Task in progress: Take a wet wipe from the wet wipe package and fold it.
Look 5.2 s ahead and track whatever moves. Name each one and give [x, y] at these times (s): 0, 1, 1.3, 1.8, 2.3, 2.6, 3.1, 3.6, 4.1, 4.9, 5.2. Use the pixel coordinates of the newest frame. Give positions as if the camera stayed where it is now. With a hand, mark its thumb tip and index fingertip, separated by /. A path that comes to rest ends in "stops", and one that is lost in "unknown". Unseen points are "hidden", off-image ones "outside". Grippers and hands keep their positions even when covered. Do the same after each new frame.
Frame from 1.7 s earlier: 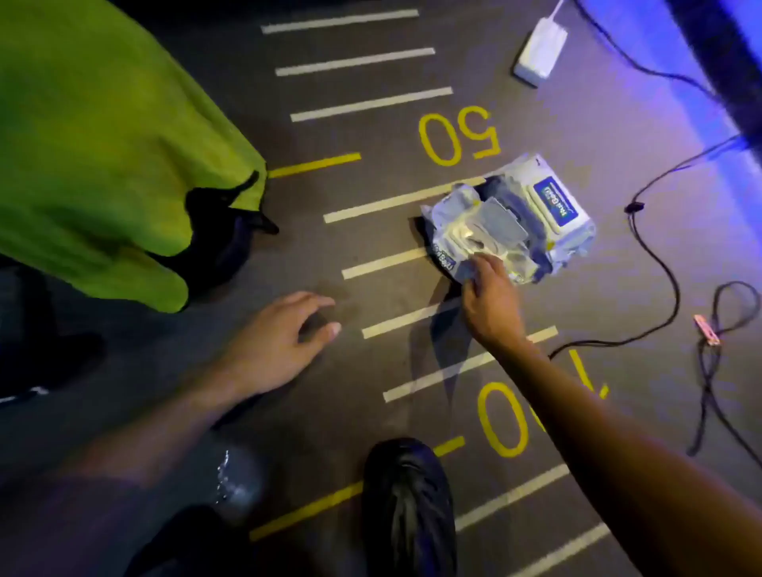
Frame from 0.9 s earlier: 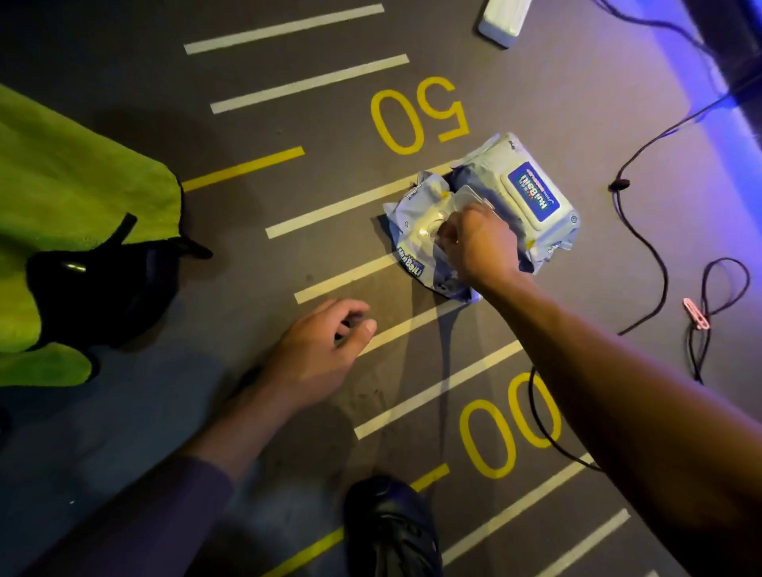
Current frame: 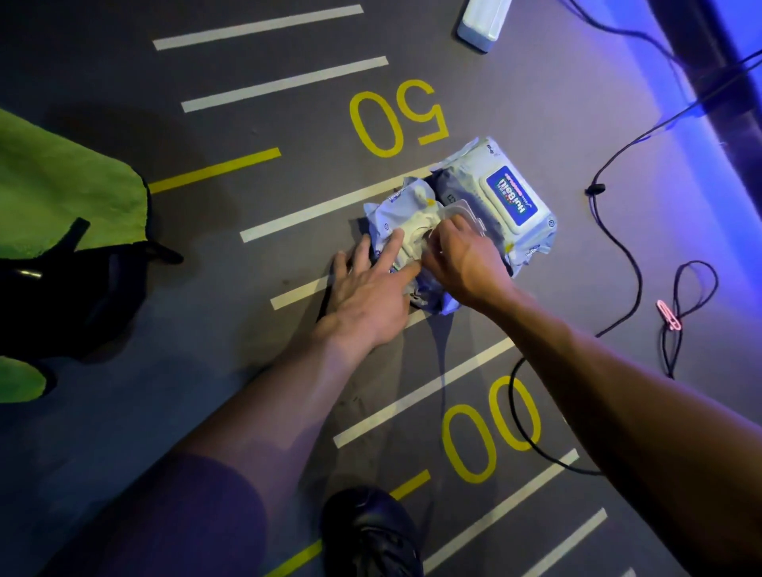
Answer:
white wet wipe: [419, 236] [424, 213] [362, 275] [214, 448] outside outside outside outside outside outside outside
left hand: [407, 293]/[420, 256] [385, 260]/[396, 245] [343, 270]/[347, 270] [204, 453]/[193, 461] unknown
right hand: [423, 244]/[440, 247] [466, 221]/[456, 230] [403, 269]/[402, 273] [260, 394]/[213, 431] outside outside [78, 508]/[71, 537] [99, 518]/outside outside outside outside

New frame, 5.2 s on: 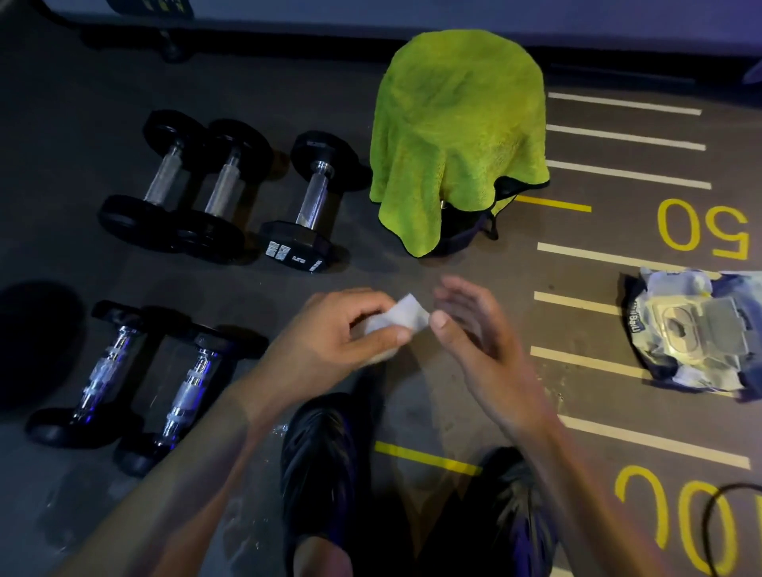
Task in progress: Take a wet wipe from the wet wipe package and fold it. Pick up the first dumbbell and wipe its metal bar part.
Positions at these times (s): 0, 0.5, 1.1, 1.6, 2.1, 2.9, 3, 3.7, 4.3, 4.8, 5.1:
white wet wipe: [399, 319] [417, 322] [399, 337] [410, 328] [406, 331] [377, 286] [375, 273] [371, 236] [379, 225] [536, 157] [612, 160]
black dumbbell with chrome bar: [313, 199] [313, 199] [313, 199] [313, 199] [313, 199] [313, 199] [313, 199] [312, 208] [311, 210] outside outside
left hand: [410, 333]/[391, 334] [362, 315]/[374, 321] [372, 328]/[381, 318] [348, 333]/[360, 341] [402, 316]/[396, 332] [353, 263]/[368, 264] [346, 259]/[363, 265] [327, 174]/[316, 187] [324, 168]/[321, 181] outside outside
right hand: [430, 318]/[435, 287] [460, 282]/[457, 290] [438, 326]/[434, 328] [467, 317]/[471, 321] [425, 285]/[424, 258] [397, 249]/[383, 241] [404, 244]/[383, 225] [385, 223]/[381, 225] [392, 224]/[386, 215] [546, 153]/[542, 156] [654, 129]/[618, 160]

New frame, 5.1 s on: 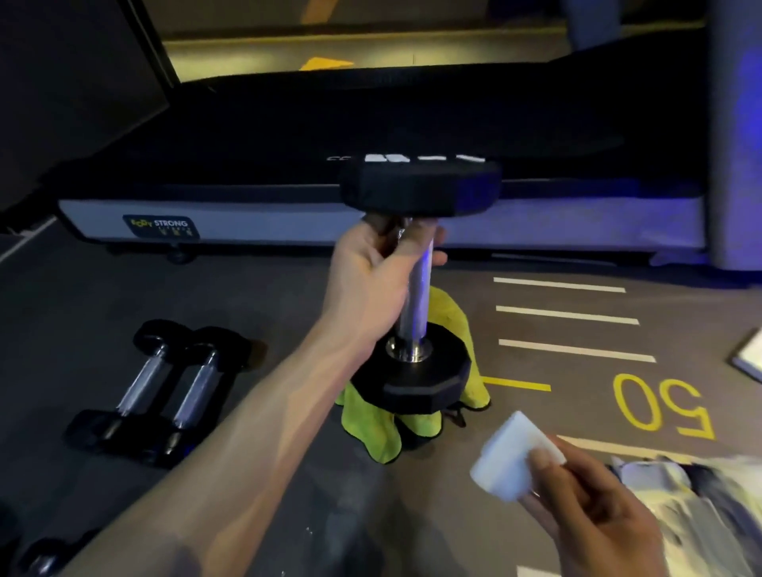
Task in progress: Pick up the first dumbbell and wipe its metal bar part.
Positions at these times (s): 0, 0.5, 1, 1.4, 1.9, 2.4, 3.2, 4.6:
white wet wipe: [514, 456] [443, 328] [392, 335] [349, 359] [448, 291] [379, 333] [406, 268] [359, 338]
black dumbbell with chrome bar: [416, 285] [398, 278] [362, 272] [377, 277] [384, 285] [385, 268] [385, 271] [393, 272]
left hand: [423, 226]/[428, 223] [404, 220]/[314, 143] [341, 178]/[346, 148] [365, 176]/[377, 151] [383, 177]/[395, 151] [381, 160]/[397, 140] [383, 160]/[398, 141] [400, 163]/[412, 141]
right hand: [534, 451]/[526, 439] [456, 340]/[442, 321] [395, 348]/[380, 344] [369, 358]/[355, 365] [472, 285]/[451, 273] [386, 340]/[366, 337] [422, 283]/[403, 272] [381, 341]/[362, 331]

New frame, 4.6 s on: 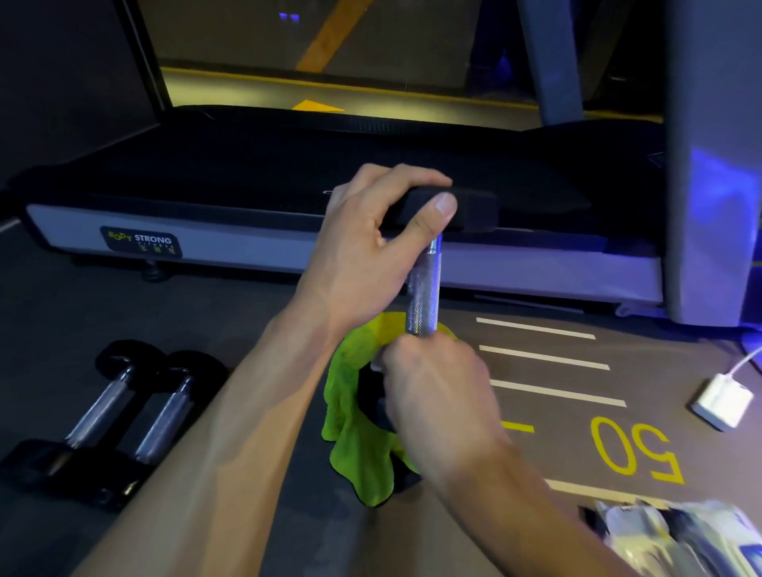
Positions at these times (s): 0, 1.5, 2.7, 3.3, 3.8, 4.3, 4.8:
white wet wipe: [377, 365] [411, 256] [428, 260] [425, 269] [429, 255] [428, 260] [428, 301]
left hand: [447, 198]/[454, 181] [413, 183]/[433, 180] [434, 176]/[466, 175] [422, 170]/[453, 169] [413, 175]/[443, 169] [413, 179]/[443, 173] [433, 181]/[461, 176]
right hand: [401, 369]/[379, 358] [423, 292]/[411, 268] [451, 281]/[438, 269] [422, 318]/[418, 284] [415, 302]/[417, 255] [404, 328]/[419, 283] [410, 367]/[424, 320]

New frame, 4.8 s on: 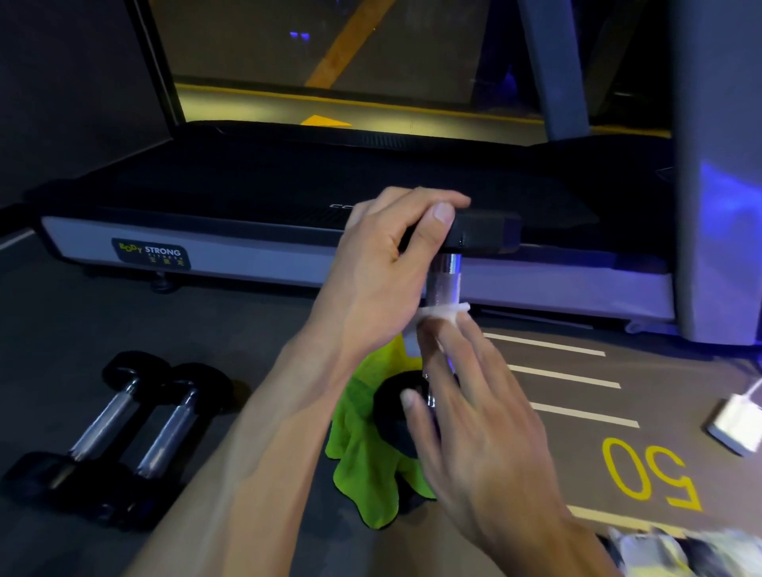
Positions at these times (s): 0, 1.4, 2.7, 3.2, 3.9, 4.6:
white wet wipe: [433, 321] [428, 400] [418, 336] [425, 343] [415, 274] [422, 276]
black dumbbell with chrome bar: [439, 327] [422, 326] [420, 320] [421, 320] [420, 318] [425, 326]
left hand: [439, 202]/[467, 197] [434, 237]/[437, 211] [420, 227]/[426, 209] [418, 225]/[425, 207] [423, 221]/[431, 206] [430, 223]/[442, 213]
right hand: [414, 389]/[429, 340] [433, 402]/[428, 418] [412, 393]/[404, 339] [428, 403]/[422, 349] [416, 327]/[414, 266] [426, 334]/[426, 277]

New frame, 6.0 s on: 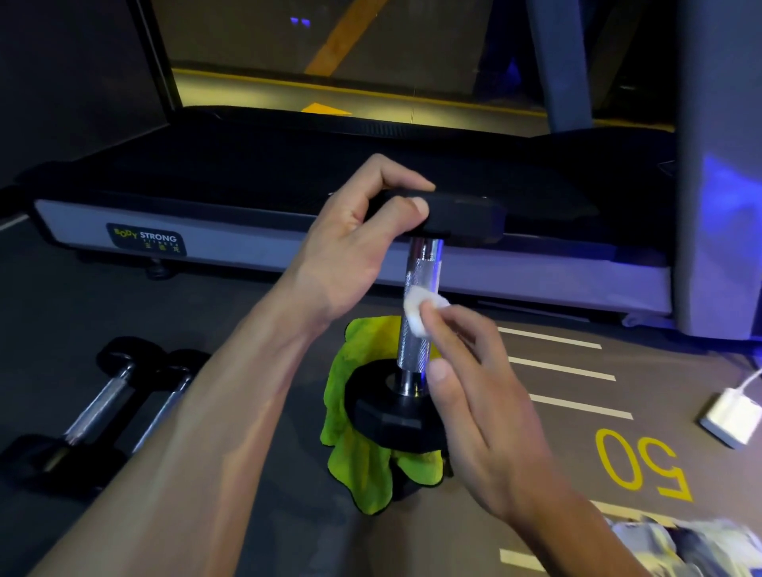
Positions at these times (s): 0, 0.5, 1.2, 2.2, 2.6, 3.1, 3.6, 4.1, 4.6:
white wet wipe: [420, 308] [418, 309] [418, 258] [387, 366] [408, 385] [406, 342] [402, 343] [399, 263] [394, 269]
black dumbbell with chrome bar: [418, 309] [420, 305] [418, 307] [396, 303] [415, 310] [415, 305] [405, 302] [401, 307] [400, 309]
left hand: [418, 203]/[431, 193] [417, 198]/[432, 188] [413, 202]/[427, 195] [409, 185]/[381, 199] [449, 205]/[416, 207] [442, 195]/[411, 202] [424, 188]/[395, 200] [417, 193]/[391, 201] [418, 199]/[392, 202]
right hand: [438, 366]/[419, 311] [410, 371]/[408, 310] [408, 301]/[412, 249] [351, 405]/[380, 387] [432, 384]/[399, 390] [422, 376]/[403, 347] [406, 392]/[394, 349] [392, 321]/[398, 269] [402, 299]/[402, 253]

